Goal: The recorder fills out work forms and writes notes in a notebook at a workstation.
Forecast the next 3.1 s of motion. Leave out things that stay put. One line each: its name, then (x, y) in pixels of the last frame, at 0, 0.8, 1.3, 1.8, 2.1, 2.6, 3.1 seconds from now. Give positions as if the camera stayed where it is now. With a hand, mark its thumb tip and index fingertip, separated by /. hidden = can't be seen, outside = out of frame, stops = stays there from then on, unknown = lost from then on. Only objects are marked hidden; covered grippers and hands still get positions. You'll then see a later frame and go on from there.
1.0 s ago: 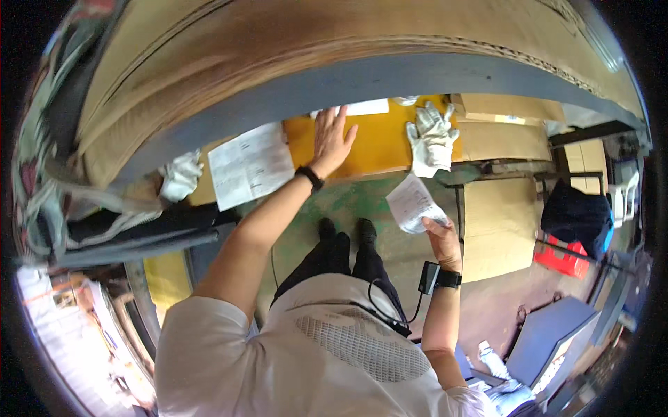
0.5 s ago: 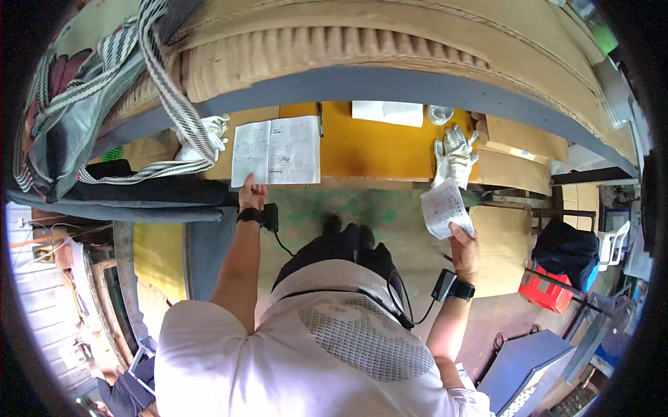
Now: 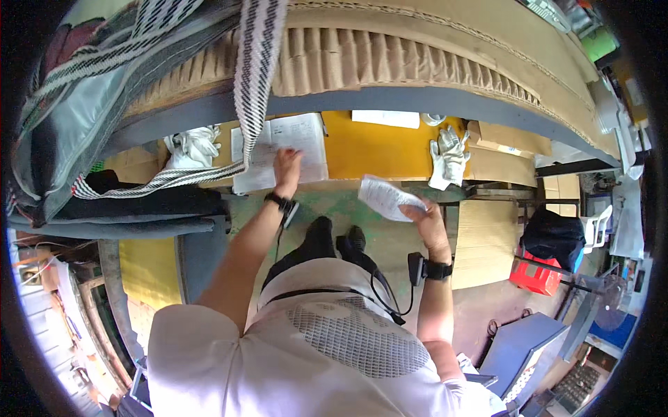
notebook with red spine: (279, 149) (279, 149) (279, 149) (277, 151) (291, 147) (291, 140) (305, 104)
black pen: (324, 124) (276, 148) (287, 148) (287, 148) hidden hidden hidden
handwritten paper slip: (390, 199) (403, 229) (404, 228) (406, 228) (403, 225) (408, 229) (421, 224)
left hand: (302, 151)/(295, 153) (287, 158)/(280, 159) (241, 176)/(244, 183) (241, 174)/(235, 174) (287, 173)/(279, 166) (294, 173)/(296, 158) (312, 120)/(309, 112)
right hand: (404, 209)/(404, 203) (411, 242)/(412, 238) (411, 240)/(413, 236) (415, 240)/(415, 235) (413, 237)/(414, 232) (415, 242)/(416, 237) (425, 236)/(427, 230)

